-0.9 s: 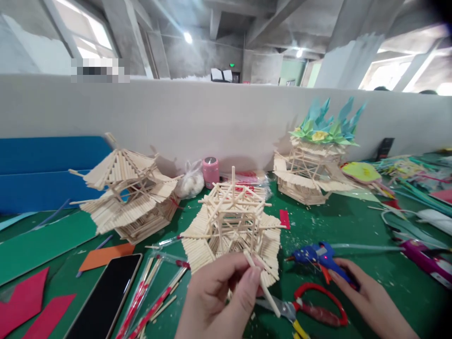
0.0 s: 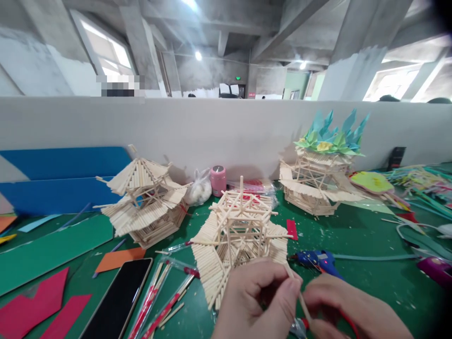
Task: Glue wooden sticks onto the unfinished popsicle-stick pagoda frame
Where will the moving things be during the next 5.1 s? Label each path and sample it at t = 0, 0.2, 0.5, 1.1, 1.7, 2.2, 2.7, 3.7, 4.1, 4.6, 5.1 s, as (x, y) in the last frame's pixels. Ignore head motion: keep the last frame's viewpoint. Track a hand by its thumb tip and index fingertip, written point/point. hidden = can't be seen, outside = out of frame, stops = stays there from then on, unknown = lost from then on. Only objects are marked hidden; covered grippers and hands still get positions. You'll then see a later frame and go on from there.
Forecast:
short wooden stick: (300, 298) (284, 266) (266, 200) (253, 202) (249, 202) stops
left hand: (296, 280)/(304, 301) (285, 271)/(296, 285) (226, 231)/(235, 216) (228, 180)/(237, 188) (231, 182)/(238, 191) (231, 183)/(237, 194) (232, 184)/(237, 194) stops

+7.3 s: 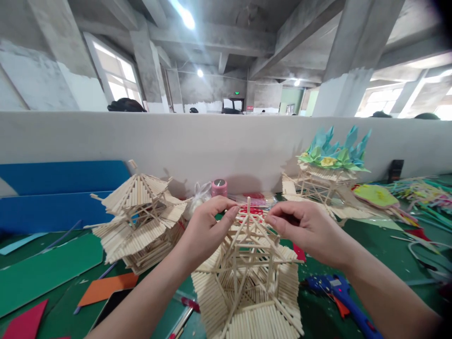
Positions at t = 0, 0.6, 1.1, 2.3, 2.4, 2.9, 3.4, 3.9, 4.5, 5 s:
left hand: (239, 208)/(246, 214) (244, 217)/(247, 224) (246, 218)/(248, 228) (248, 217)/(250, 227) (248, 216)/(250, 227) (247, 217)/(248, 229) (248, 217)/(250, 227) (241, 211)/(244, 217) (248, 216)/(253, 221) (248, 215)/(254, 223)
right hand: (269, 219)/(272, 232) (262, 228)/(265, 236) (260, 227)/(271, 237) (260, 227)/(270, 238) (260, 227)/(270, 238) (261, 227)/(271, 239) (261, 228)/(270, 238) (270, 219)/(271, 231) (261, 227)/(267, 237) (260, 227)/(267, 237)

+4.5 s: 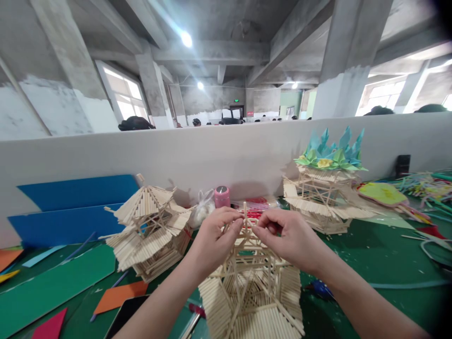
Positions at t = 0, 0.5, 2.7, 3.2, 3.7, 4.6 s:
right hand: (257, 230)/(263, 240) (256, 230)/(263, 240) (297, 258)/(291, 246) (295, 257)/(290, 246) (275, 241)/(273, 243) (259, 232)/(260, 239)

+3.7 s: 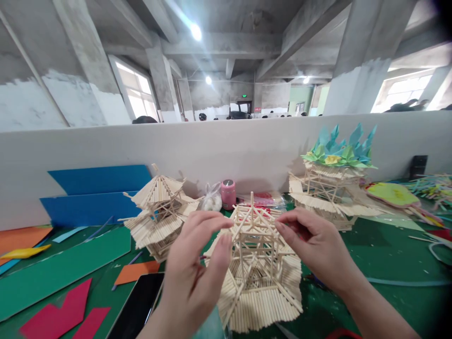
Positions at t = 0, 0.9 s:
left hand: (228, 236)/(238, 229) (249, 211)/(258, 208)
right hand: (279, 226)/(276, 228) (263, 218)/(264, 225)

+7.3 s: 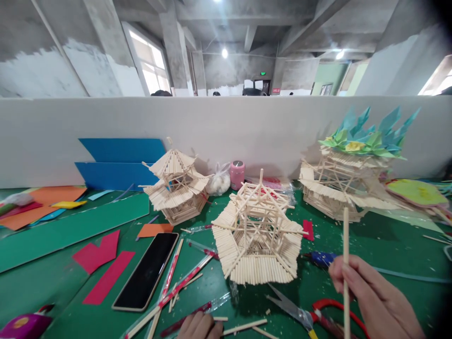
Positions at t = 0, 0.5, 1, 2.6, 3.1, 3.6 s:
unfinished wooden stick pagoda frame: (258, 234) (258, 234) (258, 234) (252, 248) (253, 246) (250, 237)
long wooden stick: (346, 273) (337, 251) (331, 235) hidden hidden (284, 256)

